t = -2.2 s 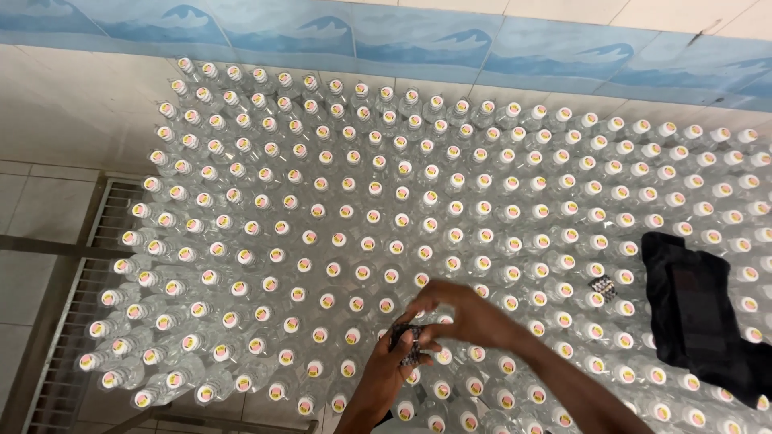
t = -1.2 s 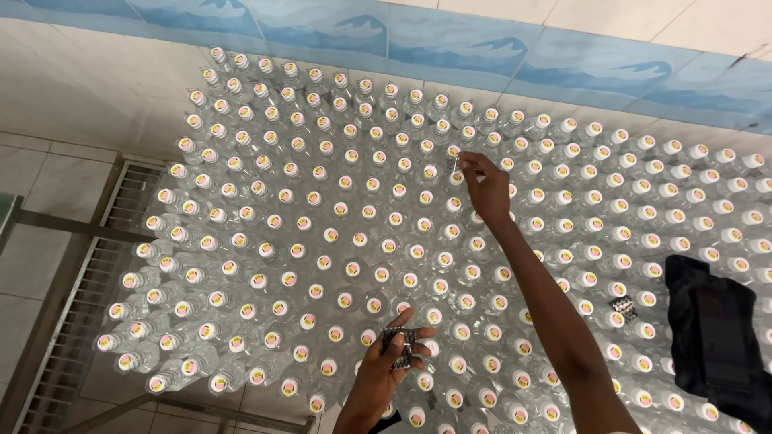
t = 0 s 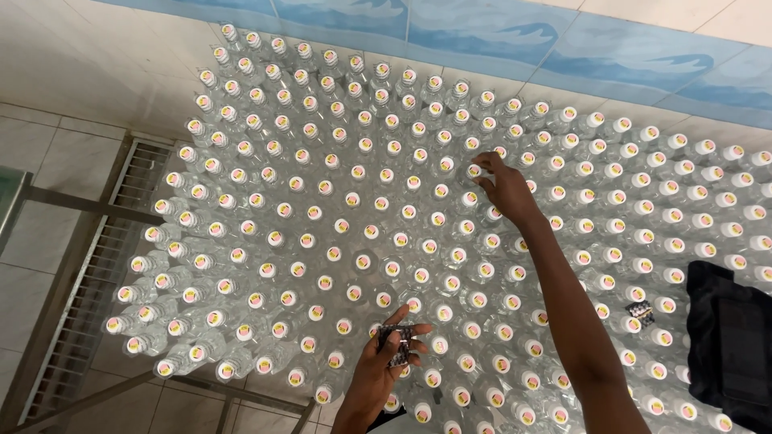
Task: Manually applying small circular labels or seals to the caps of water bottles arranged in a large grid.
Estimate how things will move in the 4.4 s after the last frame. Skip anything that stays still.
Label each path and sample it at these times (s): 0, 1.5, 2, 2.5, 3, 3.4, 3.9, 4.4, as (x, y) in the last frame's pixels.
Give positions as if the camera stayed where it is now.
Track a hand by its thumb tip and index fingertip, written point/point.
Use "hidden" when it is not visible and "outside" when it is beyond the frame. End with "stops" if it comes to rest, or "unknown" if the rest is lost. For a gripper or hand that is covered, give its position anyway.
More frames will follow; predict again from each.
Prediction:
bundle of black printed cap seals: (396, 345) (408, 349) (440, 368) (407, 364) (400, 362) (400, 360) (415, 356) (454, 364)
left hand: (394, 333)/(404, 308) (410, 339)/(423, 327) (450, 358)/(467, 346) (408, 353)/(417, 328) (400, 351)/(407, 325) (400, 350)/(408, 324) (416, 346)/(423, 319) (464, 353)/(477, 347)
right hand: (476, 181)/(476, 163) (419, 351)/(406, 325) (459, 352)/(448, 347) (513, 169)/(507, 159) (500, 192)/(507, 183) (500, 192)/(505, 168) (508, 200)/(510, 177) (467, 368)/(461, 345)

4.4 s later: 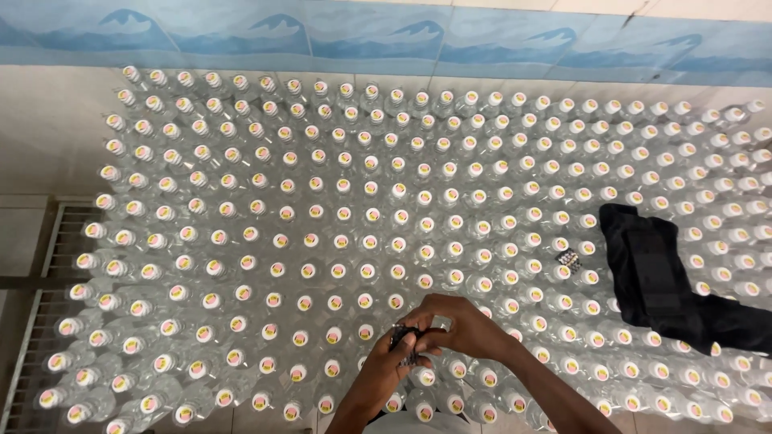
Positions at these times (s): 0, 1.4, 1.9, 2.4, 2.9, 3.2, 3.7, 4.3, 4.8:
bundle of black printed cap seals: (407, 345) (376, 355) (374, 356) (391, 351) (367, 360) (341, 372) (338, 369) (327, 370) (349, 371)
clear plastic cap seal: hidden hidden hidden hidden (397, 259) (396, 183) (398, 191) (397, 194) hidden
left hand: (412, 332)/(426, 324) (374, 344)/(381, 321) (373, 346)/(380, 320) (396, 337)/(410, 328) (365, 351)/(377, 323) (337, 362)/(349, 333) (335, 358)/(347, 329) (320, 362)/(336, 332) (352, 362)/(372, 339)
right hand: (415, 344)/(406, 324) (447, 175)/(453, 170) (450, 178)/(446, 151) (395, 343)/(384, 330) (406, 256)/(400, 254) (395, 181)/(392, 170) (397, 201)/(398, 183) (395, 202)/(390, 182) (360, 369)/(349, 343)

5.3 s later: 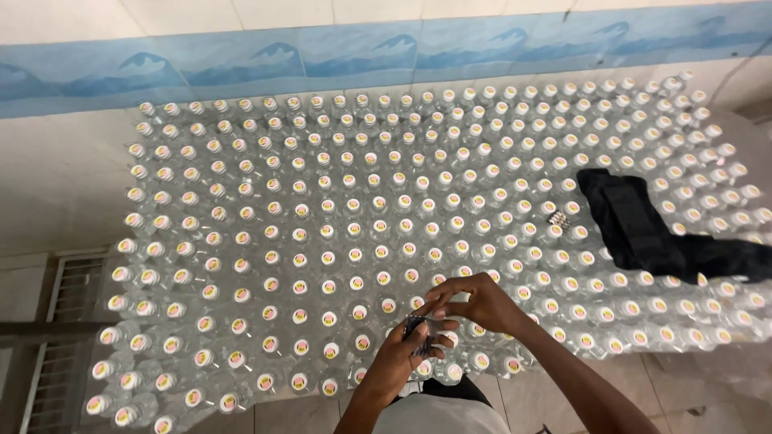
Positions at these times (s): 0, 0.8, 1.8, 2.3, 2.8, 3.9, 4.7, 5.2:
bundle of black printed cap seals: (417, 335) (445, 328) (425, 345) (467, 318) (439, 324) (447, 319) (415, 347) (405, 358)
left hand: (424, 321)/(441, 305) (438, 315)/(436, 299) (422, 333)/(419, 311) (473, 303)/(478, 297) (436, 313)/(433, 296) (447, 305)/(442, 289) (410, 336)/(408, 314) (399, 348)/(397, 326)
right hand: (436, 309)/(426, 299) (430, 184)/(429, 176) (439, 193)/(427, 173) (475, 301)/(468, 294) (460, 162)/(455, 157) (459, 287)/(442, 270) (411, 195)/(407, 195) (410, 204)/(411, 201)

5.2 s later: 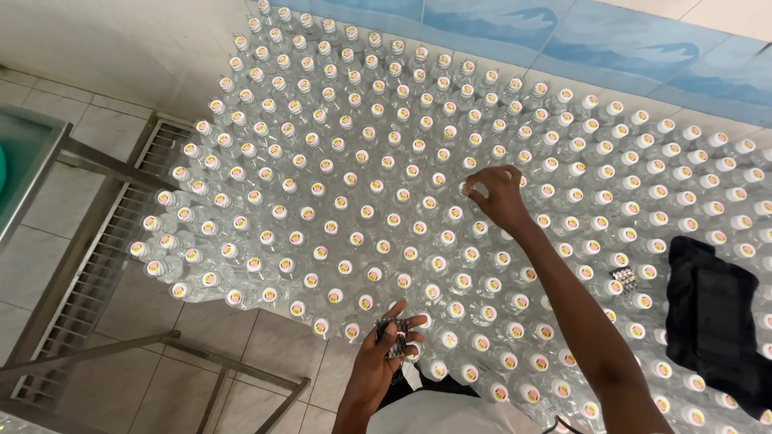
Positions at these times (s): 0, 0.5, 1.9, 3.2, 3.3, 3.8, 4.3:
bundle of black printed cap seals: (393, 336) (404, 326) (413, 329) (458, 320) (464, 323) (439, 321) (436, 326)
left hand: (391, 325)/(400, 304) (404, 314)/(411, 292) (414, 316)/(425, 299) (469, 309)/(480, 296) (474, 314)/(485, 311) (442, 309)/(449, 292) (439, 313)/(446, 296)
right hand: (466, 193)/(468, 190) (466, 207)/(466, 190) (492, 199)/(491, 192) (471, 311)/(466, 300) (477, 312)/(472, 298) (528, 195)/(523, 188) (521, 217)/(527, 198)

